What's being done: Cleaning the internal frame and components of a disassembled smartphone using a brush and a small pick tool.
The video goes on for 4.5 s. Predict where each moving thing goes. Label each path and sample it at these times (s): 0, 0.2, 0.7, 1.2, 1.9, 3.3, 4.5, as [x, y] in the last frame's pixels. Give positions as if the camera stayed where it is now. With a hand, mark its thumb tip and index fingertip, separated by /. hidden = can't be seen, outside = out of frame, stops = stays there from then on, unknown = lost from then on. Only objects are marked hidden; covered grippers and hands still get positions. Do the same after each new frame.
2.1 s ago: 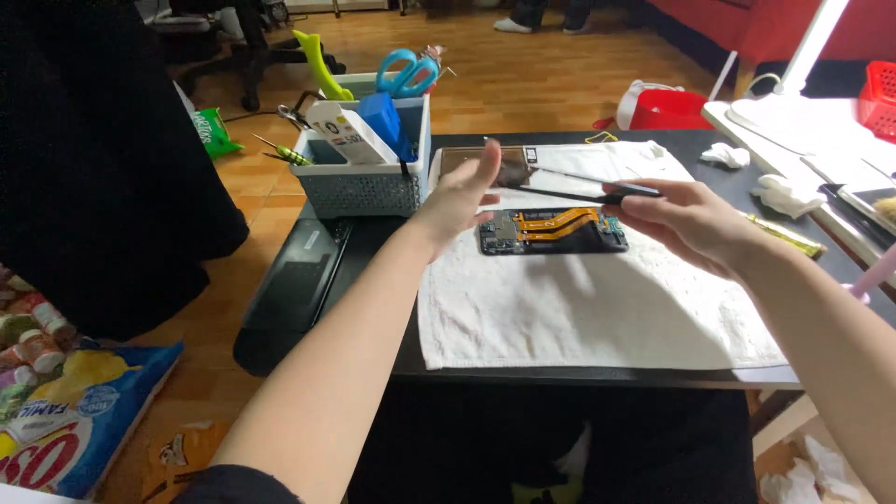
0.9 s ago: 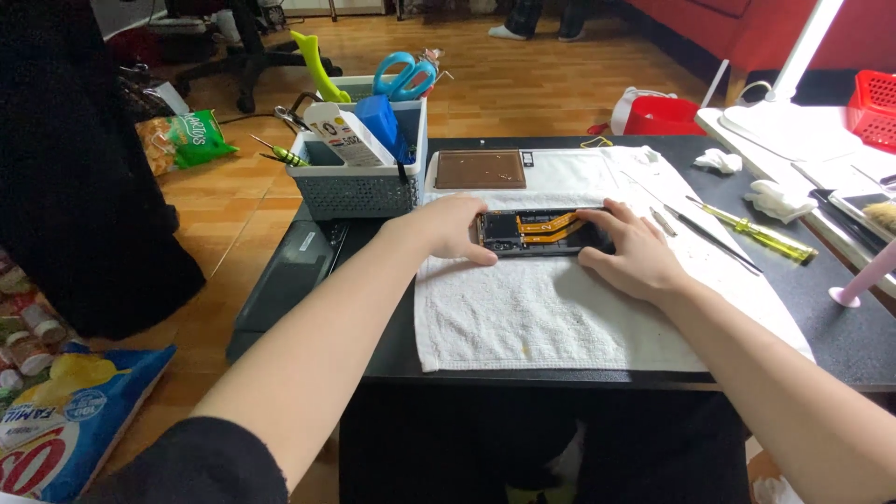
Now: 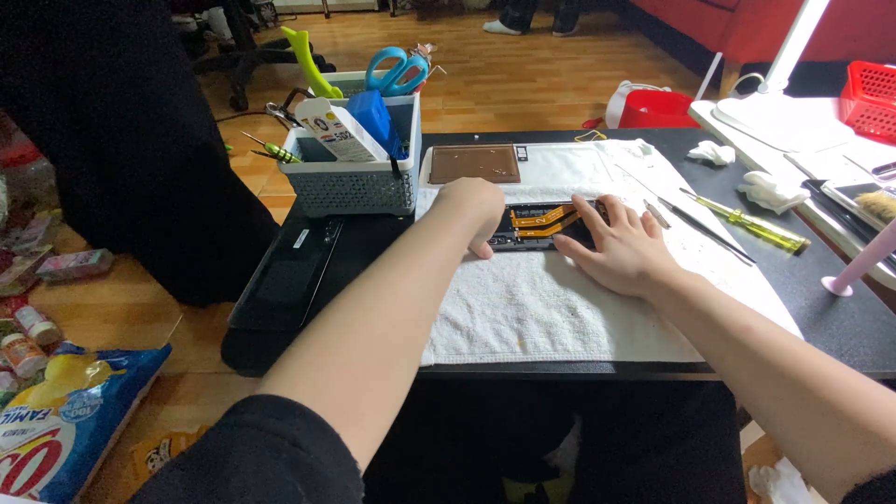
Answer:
opened smartphone with orange flex cables: [539, 227] [538, 228] [541, 223] [545, 224] [543, 199] [521, 235] [525, 220]
black plastic phone midframe: [539, 227] [538, 228] [541, 223] [545, 224] [543, 199] [521, 235] [525, 220]
left hand: [490, 259]/[483, 224] [490, 262]/[479, 214] [491, 266]/[480, 197] [493, 267]/[480, 219] [506, 190]/[476, 183] [502, 203]/[475, 218] [454, 190]/[442, 212]
right hand: [551, 234]/[574, 196] [553, 235]/[577, 198] [605, 224]/[607, 221] [591, 210]/[602, 215] [607, 172]/[595, 191] [548, 204]/[567, 227] [593, 188]/[588, 186]

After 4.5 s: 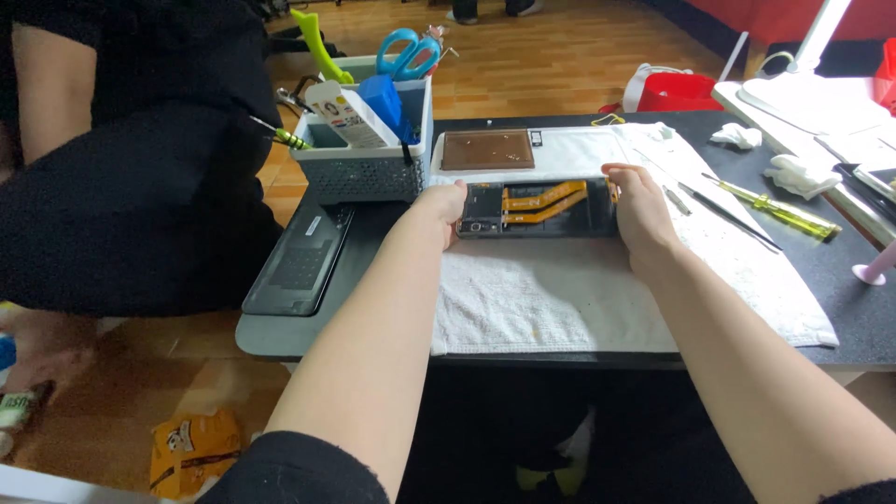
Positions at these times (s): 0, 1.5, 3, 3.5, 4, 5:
opened smartphone with orange flex cables: [538, 209] [541, 203] [544, 191] [544, 186] [539, 183] [533, 183]
black plastic phone midframe: [538, 209] [541, 203] [544, 191] [544, 186] [539, 183] [533, 183]
left hand: [466, 178]/[453, 202] [487, 149]/[476, 175] [474, 174]/[486, 188] [514, 210]/[495, 189] [500, 198]/[493, 193] [520, 216]/[456, 180]
right hand: [609, 175]/[604, 173] [611, 163]/[600, 187] [607, 158]/[598, 200] [600, 155]/[591, 200] [578, 187]/[592, 176] [540, 210]/[604, 145]

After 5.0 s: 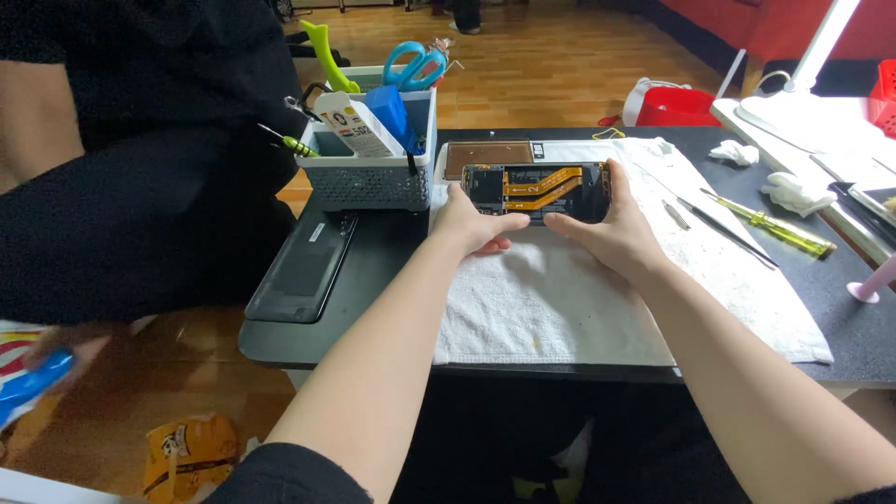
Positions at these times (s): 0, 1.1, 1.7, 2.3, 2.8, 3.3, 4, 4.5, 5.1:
opened smartphone with orange flex cables: [536, 193] [537, 198] [533, 195] [542, 197] [537, 203] [539, 211] stops
black plastic phone midframe: [536, 193] [537, 198] [533, 195] [542, 197] [537, 203] [539, 211] stops
left hand: [523, 226]/[460, 189] [508, 226]/[484, 204] [492, 212]/[494, 203] [471, 182]/[478, 192] [498, 193]/[485, 202] [502, 184]/[494, 216] [480, 176]/[482, 213] [464, 171]/[468, 209] [467, 180]/[481, 211]
right hand: [543, 220]/[607, 158] [578, 220]/[607, 169] [598, 215]/[596, 172] [604, 191]/[606, 173] [592, 187]/[596, 197] [593, 180]/[594, 207] [604, 178]/[605, 209] [610, 172]/[609, 206] [609, 176]/[591, 194]

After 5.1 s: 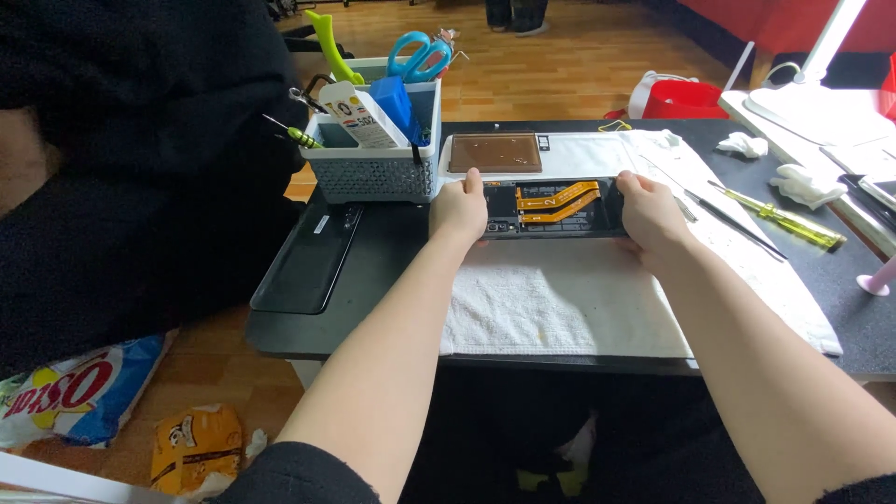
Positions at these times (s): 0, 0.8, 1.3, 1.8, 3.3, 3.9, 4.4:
opened smartphone with orange flex cables: [549, 207] [544, 220] [544, 214] [535, 203] [541, 200] [539, 195] [540, 190]
black plastic phone midframe: [549, 207] [544, 220] [544, 214] [535, 203] [541, 200] [539, 195] [540, 190]
left hand: [472, 173]/[486, 204] [509, 186]/[490, 215] [499, 177]/[488, 212] [495, 169]/[466, 189] [525, 242]/[489, 179] [524, 237]/[478, 168] [529, 225]/[493, 162]
right hand: [616, 168]/[598, 186] [587, 189]/[597, 202] [606, 174]/[609, 192] [592, 193]/[602, 164] [561, 218]/[600, 162] [555, 226]/[601, 164] [574, 220]/[602, 150]

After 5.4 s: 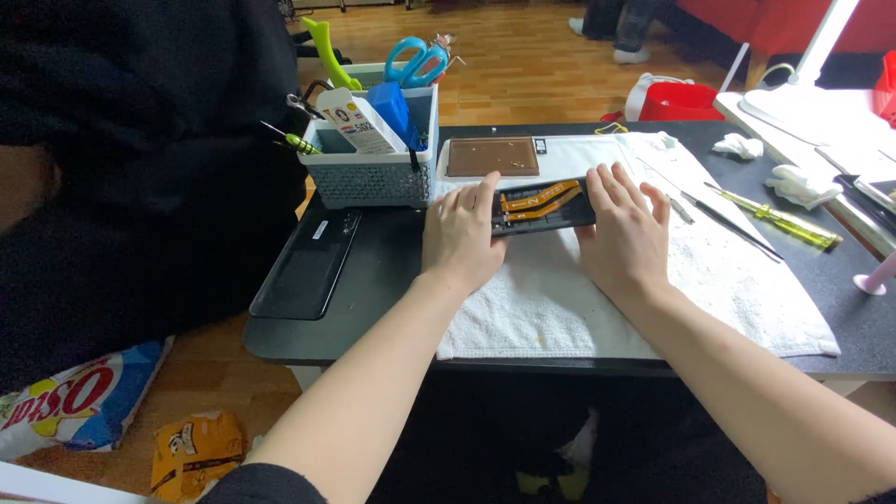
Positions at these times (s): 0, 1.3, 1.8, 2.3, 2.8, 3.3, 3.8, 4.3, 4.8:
opened smartphone with orange flex cables: [538, 206] [552, 218] [548, 213] [568, 224] stops
black plastic phone midframe: [538, 206] [552, 218] [548, 213] [568, 224] stops
small silver screwdriver: [680, 210] [680, 210] [680, 210] hidden hidden hidden hidden hidden [633, 165]
left hand: [505, 232]/[502, 176] [550, 245]/[541, 198] [546, 242]/[539, 188] [501, 191]/[513, 183] [476, 187]/[477, 151] [483, 159]/[495, 150] [508, 156]/[512, 156] [514, 129]/[515, 131] [564, 153]/[558, 146]
right hand: [582, 223]/[589, 172] [600, 240]/[577, 172] [554, 246]/[552, 169] [581, 222]/[592, 190] [661, 225]/[661, 223] [685, 217]/[680, 211] [671, 210]/[673, 213] [669, 190]/[670, 212] [638, 162]/[632, 161]

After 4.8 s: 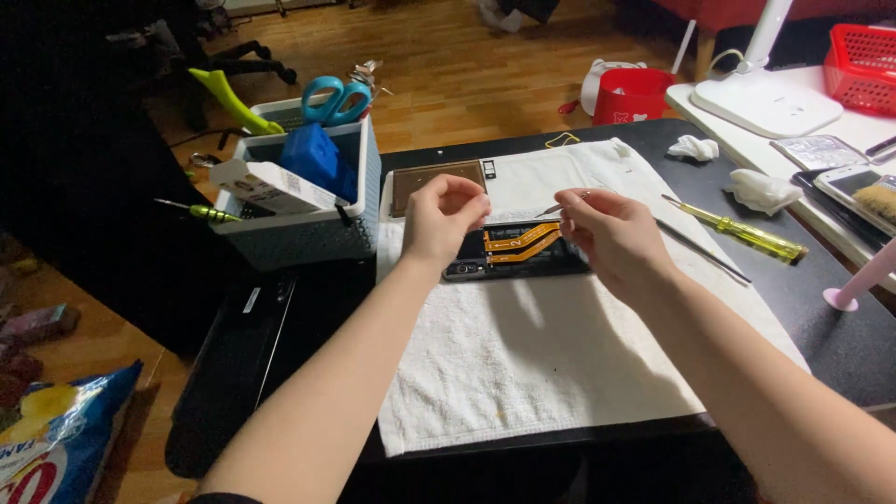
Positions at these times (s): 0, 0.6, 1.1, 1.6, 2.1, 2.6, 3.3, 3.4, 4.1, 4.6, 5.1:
small silver screwdriver: [552, 210] [524, 225] [524, 215] [540, 199] [557, 190] [571, 190] [558, 222] stops
left hand: [488, 198]/[481, 191] [506, 223]/[495, 214] [511, 217]/[501, 206] [528, 202]/[518, 195] [540, 198]/[535, 187] [562, 199]/[543, 200] [534, 248]/[532, 240] [535, 252]/[532, 243] [533, 252]/[530, 245] [573, 294]/[533, 245] [574, 291]/[529, 241]
right hand: [561, 198]/[557, 195] [536, 206]/[521, 210] [535, 193]/[525, 204] [552, 173]/[541, 196] [567, 167]/[548, 190] [575, 164]/[565, 192] [551, 207]/[553, 219] [551, 208]/[554, 217] [549, 210]/[555, 220] [548, 212]/[554, 221] [549, 213]/[564, 221]

